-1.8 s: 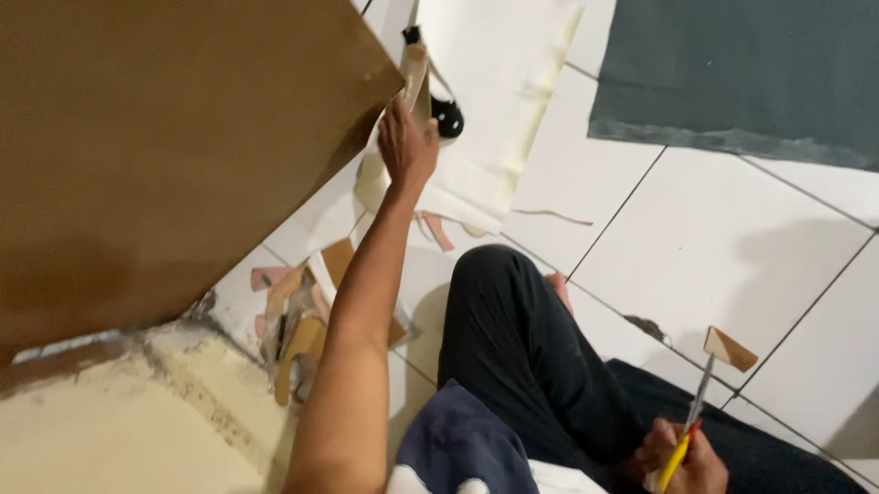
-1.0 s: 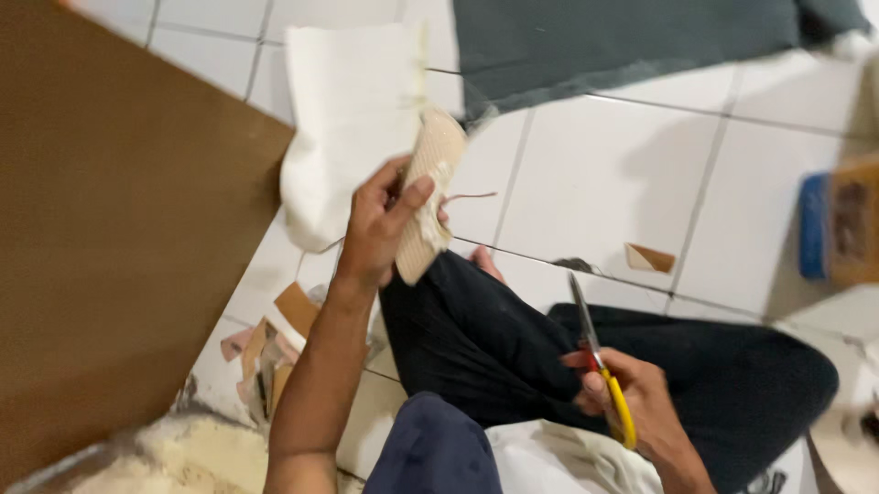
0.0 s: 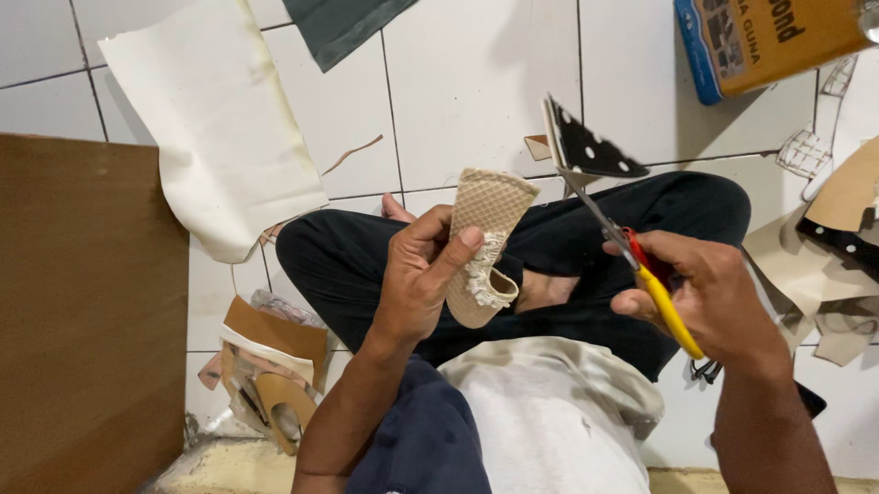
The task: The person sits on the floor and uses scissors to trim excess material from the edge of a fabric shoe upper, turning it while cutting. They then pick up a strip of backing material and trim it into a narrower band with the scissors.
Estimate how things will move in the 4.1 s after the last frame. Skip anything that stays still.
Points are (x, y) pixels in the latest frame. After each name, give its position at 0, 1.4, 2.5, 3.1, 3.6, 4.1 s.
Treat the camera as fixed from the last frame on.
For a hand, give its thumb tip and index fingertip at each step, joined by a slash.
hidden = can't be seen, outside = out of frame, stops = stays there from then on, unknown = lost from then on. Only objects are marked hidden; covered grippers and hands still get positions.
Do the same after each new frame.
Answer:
red and yellow handled scissors: (629, 254) (624, 229) (575, 231) (611, 198) (551, 237) (566, 237)
beige shoe upper with white lace: (483, 247) (464, 245) (447, 277) (452, 271) (515, 300) (517, 289)
black polka-dot shoe upper: (588, 148) (518, 156) (541, 131) (535, 127) stops
left hand: (474, 233)/(486, 226) (452, 234)/(468, 226) (429, 255)/(439, 228) (425, 240)/(438, 223) (490, 264)/(499, 241) (491, 264)/(501, 233)
right hand: (609, 306)/(617, 247) (599, 273)/(633, 222) (579, 268)/(545, 244) (573, 228)/(596, 199) (523, 261)/(552, 224) (541, 255)/(577, 244)

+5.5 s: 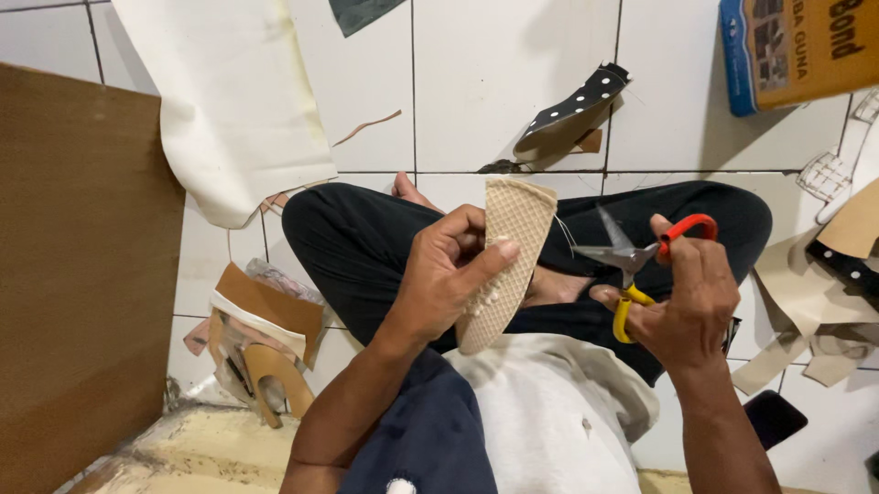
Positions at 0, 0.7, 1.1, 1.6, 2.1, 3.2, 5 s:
red and yellow handled scissors: (635, 261) (596, 244) (585, 225) (588, 235) (616, 263) stops
beige shoe upper with white lace: (505, 261) (507, 251) (533, 273) (479, 195) (479, 105) stops
black-framed eyeglasses: (729, 333) (729, 333) (729, 333) (729, 333) (729, 333) (562, 304) hidden
left hand: (511, 245)/(505, 242) (501, 227)/(495, 223) (530, 251)/(523, 241) (469, 173)/(462, 179) (476, 114)/(449, 72) (533, 289)/(546, 262) (436, 420)/(413, 363)
right hand: (592, 290)/(657, 234) (556, 272)/(598, 225) (552, 247)/(602, 230) (585, 270)/(617, 246) (741, 312)/(761, 309) (611, 290)/(606, 266) (842, 392)/(844, 391)

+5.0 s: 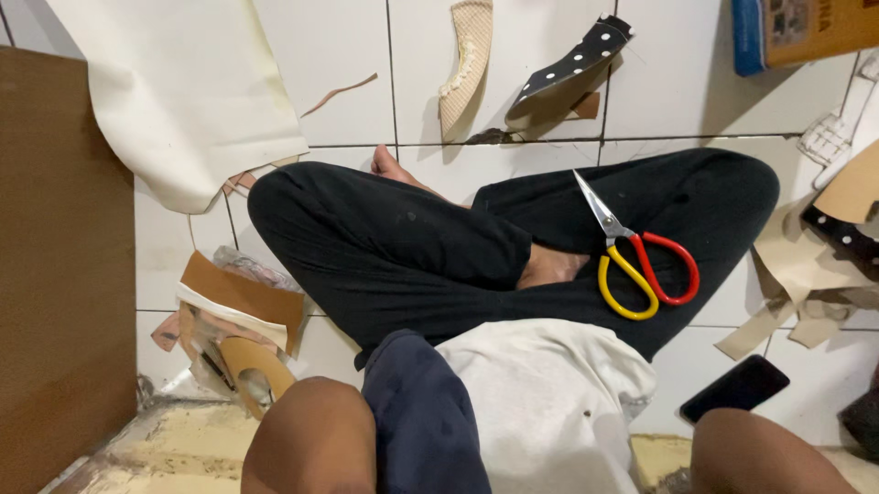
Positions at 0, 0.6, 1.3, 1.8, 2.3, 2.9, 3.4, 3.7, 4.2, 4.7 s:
red and yellow handled scissors: (622, 242) (622, 242) (665, 258) (706, 209) (725, 238) (677, 272) (705, 255) (699, 248) (685, 251) (685, 249)
beige shoe upper with white lace: (467, 66) (467, 66) (483, 104) (526, 244) (532, 263) (531, 263) (533, 281) (530, 285) stops
left hand: (469, 489)/(448, 447) (488, 90)/(468, 44) (487, 84)/(489, 59) (512, 252)/(527, 232) (543, 265)/(555, 262) (526, 275)/(548, 239) (542, 317)/(561, 241) (560, 332)/(556, 243) (552, 326)/(541, 239) (553, 323)/(544, 240)
right hand: (834, 356)/(835, 355) (724, 286)/(727, 284) (636, 275)/(659, 270) (611, 240)/(623, 221) (624, 254)/(646, 237) (613, 298)/(611, 270) (591, 305)/(621, 275) (604, 294)/(617, 272) (590, 301)/(608, 274) (589, 297)/(607, 274)

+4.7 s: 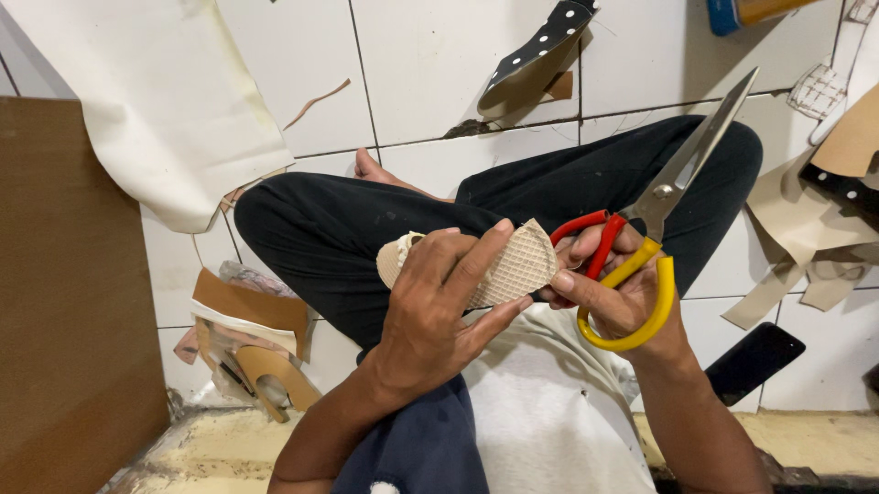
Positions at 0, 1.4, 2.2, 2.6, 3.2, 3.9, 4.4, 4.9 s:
red and yellow handled scissors: (646, 220) (676, 200) (676, 171) (668, 181) (675, 188) (625, 186) (636, 189) (641, 191)
beige shoe upper with white lace: (500, 269) (476, 238) (516, 204) (484, 230) (498, 249) (469, 225) (480, 214) (484, 217)
left hand: (526, 306)/(503, 225) (410, 236)/(411, 210) (501, 226)/(509, 168) (487, 219)/(511, 204) (497, 249)/(525, 226) (465, 199)/(494, 169) (412, 185)/(435, 150) (402, 191)/(435, 161)
right hand: (564, 277)/(581, 252) (590, 232)/(609, 211) (583, 220)/(603, 197) (597, 214)/(606, 200) (573, 239)/(592, 218) (547, 245)/(561, 206) (553, 257)/(563, 217) (556, 261)/(568, 220)

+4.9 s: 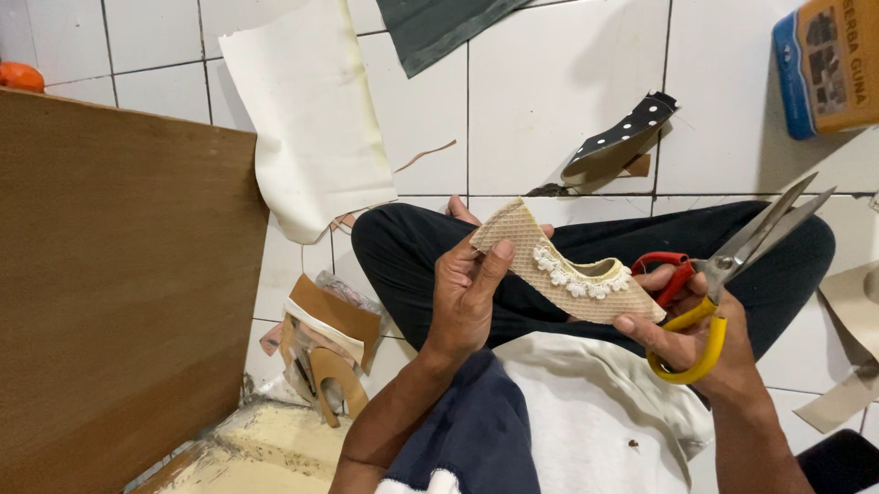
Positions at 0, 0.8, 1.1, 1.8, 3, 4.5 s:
red and yellow handled scissors: (709, 274) (733, 283) (741, 278) (733, 256) (680, 325) (634, 362)
beige shoe upper with white lace: (563, 274) (562, 272) (563, 261) (564, 298) (563, 305) (555, 311)
left hand: (505, 244)/(532, 225) (487, 242)/(502, 220) (504, 240)/(529, 214) (557, 297)/(572, 300) (580, 311)/(585, 313) (576, 316)/(580, 319)
right hand: (622, 324)/(637, 290) (633, 314)/(658, 273) (630, 307)/(654, 275) (647, 288)/(660, 274) (647, 335)/(639, 320) (626, 416)/(616, 359)

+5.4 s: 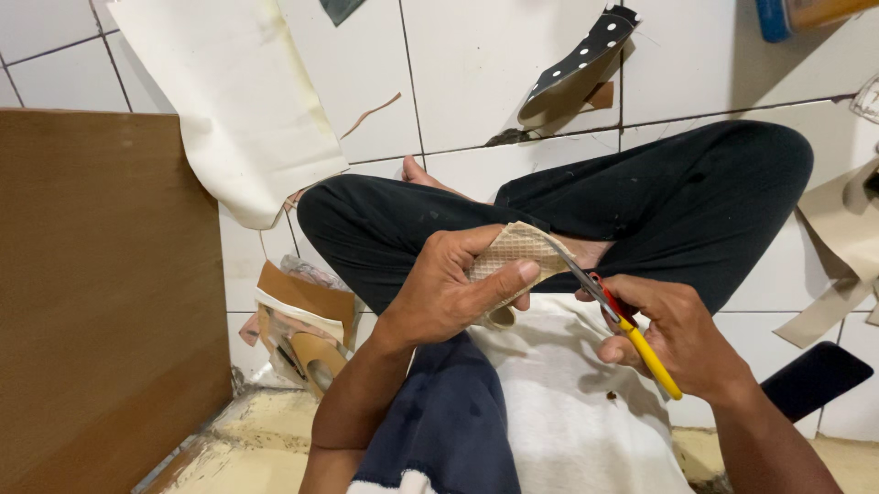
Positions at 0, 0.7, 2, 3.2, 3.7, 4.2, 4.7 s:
red and yellow handled scissors: (611, 305) (608, 305) (599, 294) (620, 292) (734, 298) stops
beige shoe upper with white lace: (511, 266) (510, 267) (516, 272) (508, 276) (540, 240) (587, 254) (576, 236)
left hand: (532, 264)/(539, 268) (528, 261)/(541, 265) (536, 269)/(551, 269) (532, 269)/(537, 282) (556, 278)/(551, 193) (529, 248)/(547, 253) (563, 251)/(573, 241)
right hand: (597, 358)/(594, 307) (596, 352)/(586, 302) (592, 342)/(601, 305) (598, 327)/(620, 308) (616, 319)/(653, 251) (630, 240)/(618, 212) (628, 238)/(624, 217)

